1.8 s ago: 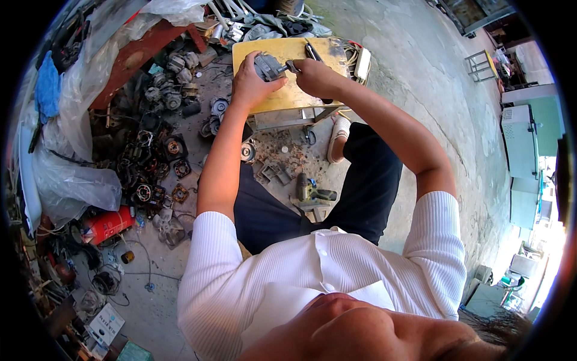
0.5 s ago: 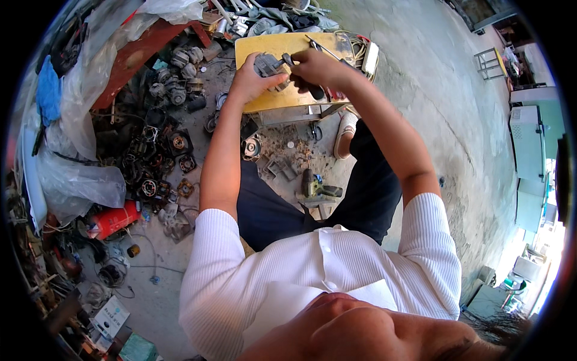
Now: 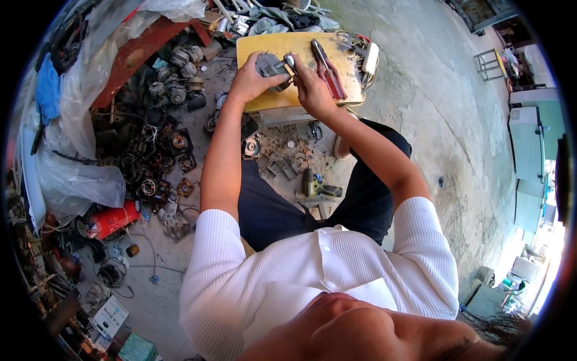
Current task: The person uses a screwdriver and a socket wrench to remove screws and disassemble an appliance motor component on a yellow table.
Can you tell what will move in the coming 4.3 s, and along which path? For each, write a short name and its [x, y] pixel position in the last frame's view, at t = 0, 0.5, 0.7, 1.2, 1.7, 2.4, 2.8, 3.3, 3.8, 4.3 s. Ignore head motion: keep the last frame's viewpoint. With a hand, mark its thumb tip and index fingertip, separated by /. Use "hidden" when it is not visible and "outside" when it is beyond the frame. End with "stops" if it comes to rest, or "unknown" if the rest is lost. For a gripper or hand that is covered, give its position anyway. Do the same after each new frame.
gray metal motor: [272, 69] [272, 64] [280, 67] [284, 70] [277, 74] [281, 76] stops
black-handled ratchet socket wrench: [298, 76] [329, 71] [319, 73] [320, 69] [320, 83] [323, 84] [319, 69] [318, 75] [320, 82] [311, 95]
left hand: [285, 78]/[262, 54] [285, 78]/[265, 45] [288, 82]/[277, 46] [293, 86]/[282, 51] [292, 88]/[265, 56] [291, 91]/[273, 57] stops
right hand: [294, 78]/[291, 53] [322, 63]/[322, 51] [313, 63]/[306, 55] [305, 58]/[302, 63] [306, 76]/[300, 77] [307, 83]/[312, 91] [307, 78]/[312, 80] [305, 82]/[310, 84] [302, 86]/[311, 90] [307, 93]/[306, 75]

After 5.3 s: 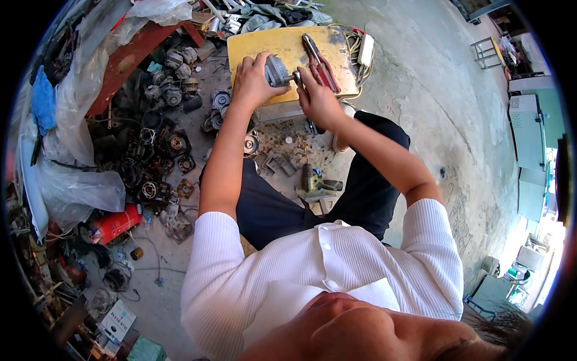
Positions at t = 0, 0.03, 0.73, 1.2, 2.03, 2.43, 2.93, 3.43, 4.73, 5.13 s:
gray metal motor: [275, 71] [276, 71] [276, 70] [274, 71] [279, 72] [280, 77] [283, 80] [282, 80] [275, 58] [271, 58]
black-handled ratchet socket wrench: [306, 97] [305, 96] [316, 88] [300, 93] [318, 84] [323, 93] [329, 103] [321, 101] [343, 48] [338, 47]
red-handled socket screwdriver: [320, 66] [320, 66] [320, 66] [320, 66] [320, 66] [320, 66] [320, 66] [320, 66] [320, 66] [339, 32]
red-handled pliers: [318, 63] [318, 63] [318, 63] [318, 63] [318, 63] [318, 63] [318, 63] [318, 63] [318, 63] [324, 50]
left hand: [284, 88]/[269, 52] [284, 88]/[269, 52] [285, 88]/[268, 50] [280, 88]/[265, 51] [288, 86]/[283, 57] [289, 91]/[275, 51] [290, 94]/[273, 49] [291, 96]/[269, 56] [284, 75]/[266, 39] [283, 74]/[260, 40]
right hand: [298, 87]/[298, 72] [298, 90]/[299, 69] [300, 79]/[300, 83] [292, 90]/[297, 68] [305, 68]/[300, 61] [309, 77]/[304, 71] [316, 87]/[309, 85] [305, 87]/[301, 86] [322, 79]/[336, 69] [327, 63]/[335, 58]

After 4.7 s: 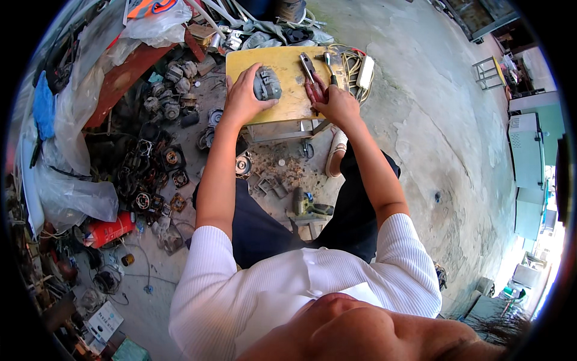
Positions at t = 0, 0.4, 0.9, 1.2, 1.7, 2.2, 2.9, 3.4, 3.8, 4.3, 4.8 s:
gray metal motor: [267, 84] [263, 84] [262, 85] [261, 87] [257, 91] [257, 91] [259, 91] [257, 91] [258, 91] [258, 92] hidden
black-handled ratchet socket wrench: [333, 78] [324, 63] stops
red-handled socket screwdriver: [313, 81] [312, 78] [312, 65] [303, 69] [300, 73] stops
left hand: [275, 102]/[259, 64] [274, 101]/[253, 64] [276, 98]/[249, 70] [275, 101]/[249, 72] [273, 106]/[246, 76] stops
right hand: [315, 106]/[330, 95] [319, 90]/[328, 84] [348, 62]/[341, 67] [338, 63]/[329, 69] [334, 67]/[325, 75] [337, 68]/[330, 67] [336, 68]/[328, 64] stops

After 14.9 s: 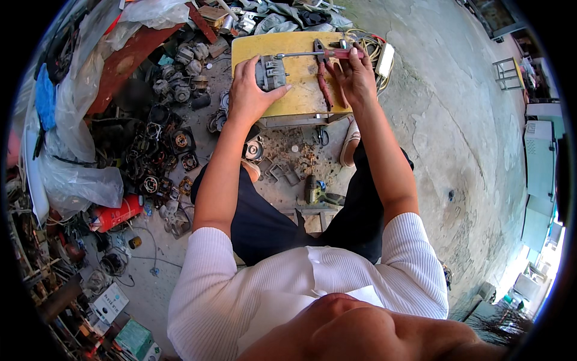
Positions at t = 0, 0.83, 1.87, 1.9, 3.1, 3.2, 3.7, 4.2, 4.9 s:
gray metal motor: [270, 73] [271, 73] [269, 74] [270, 73] [271, 73] [270, 73] [268, 73] [270, 72] [286, 79]
red-handled socket screwdriver: [320, 53] [320, 53] [319, 52] [320, 51] [322, 54] [322, 54] [321, 62] [337, 66] [321, 48]
right hand: [353, 50]/[353, 44] [354, 50]/[357, 42] [357, 48]/[356, 42] [357, 48]/[357, 42] [346, 51]/[348, 46] [348, 53]/[348, 47] [344, 63]/[338, 58] [347, 87]/[349, 80] [312, 64]/[311, 62]

